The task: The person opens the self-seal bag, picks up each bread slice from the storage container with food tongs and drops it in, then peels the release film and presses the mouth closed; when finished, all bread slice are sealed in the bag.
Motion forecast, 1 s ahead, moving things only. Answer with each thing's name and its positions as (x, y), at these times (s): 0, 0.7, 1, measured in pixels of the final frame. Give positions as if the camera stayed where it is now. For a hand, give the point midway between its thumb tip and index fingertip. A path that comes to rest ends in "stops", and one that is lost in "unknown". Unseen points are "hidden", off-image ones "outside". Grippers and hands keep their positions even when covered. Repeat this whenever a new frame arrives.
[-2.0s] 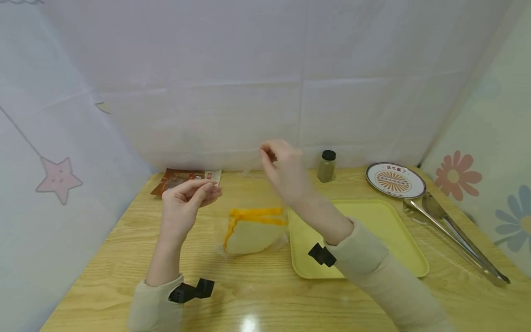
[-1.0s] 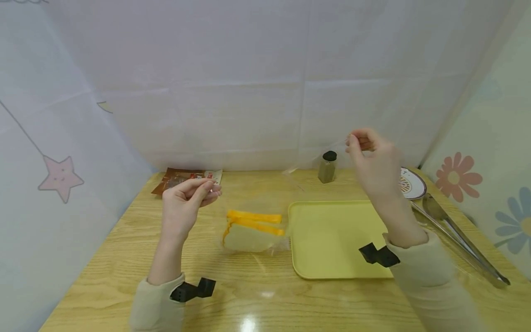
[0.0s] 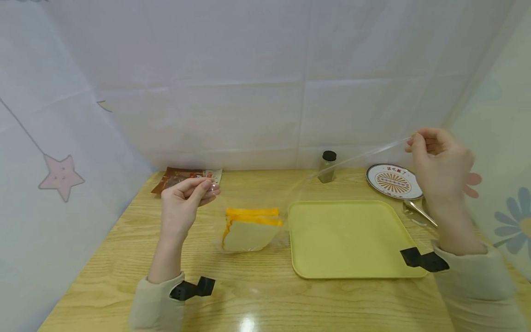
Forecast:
thin clear release film strip: (350, 160) (355, 164) (384, 188)
right hand: (407, 136) (421, 143) (389, 162)

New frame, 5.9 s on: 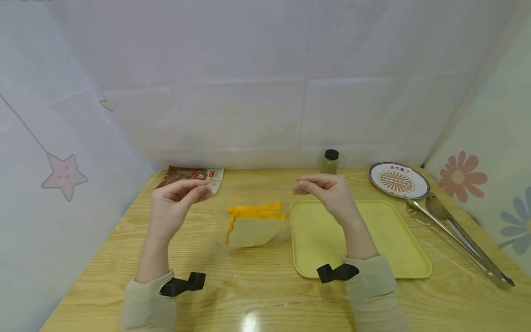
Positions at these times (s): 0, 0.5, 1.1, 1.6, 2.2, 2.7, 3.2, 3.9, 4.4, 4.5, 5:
left hand: (198, 187) (199, 191) (198, 200) (198, 201) (200, 199) (200, 197) (208, 194) (204, 192) (210, 194) stops
right hand: (291, 182) (291, 184) (295, 188) (295, 191) (295, 190) (294, 189) (291, 190) (296, 188) (292, 189) (289, 190) (287, 193)

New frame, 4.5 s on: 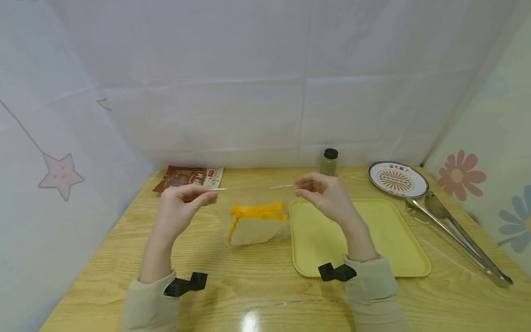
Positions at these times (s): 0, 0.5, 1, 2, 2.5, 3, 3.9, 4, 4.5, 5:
clear self-seal bag with bread slices: (258, 219) (258, 219) (258, 220) (257, 221) (256, 221) (256, 221) (253, 219) (252, 217) (251, 219) (244, 256)
left hand: (209, 194) (207, 194) (208, 195) (208, 195) (208, 195) (207, 194) (201, 189) (199, 188) (193, 184) (180, 212)
right hand: (288, 190) (286, 192) (270, 190) (223, 201) (237, 201) (251, 201) (286, 188) (284, 184) (290, 186) (291, 215)

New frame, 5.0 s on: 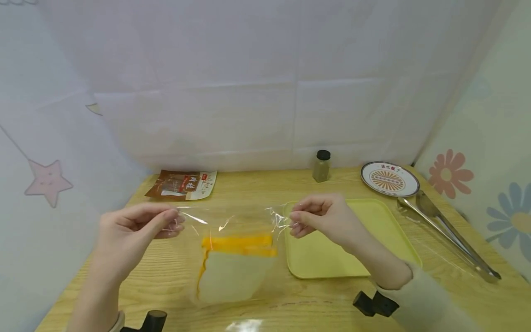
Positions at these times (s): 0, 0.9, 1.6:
clear self-seal bag with bread slices: (236, 257) (236, 245) (236, 246)
left hand: (171, 214) (194, 196) (203, 205)
right hand: (283, 216) (267, 199) (270, 205)

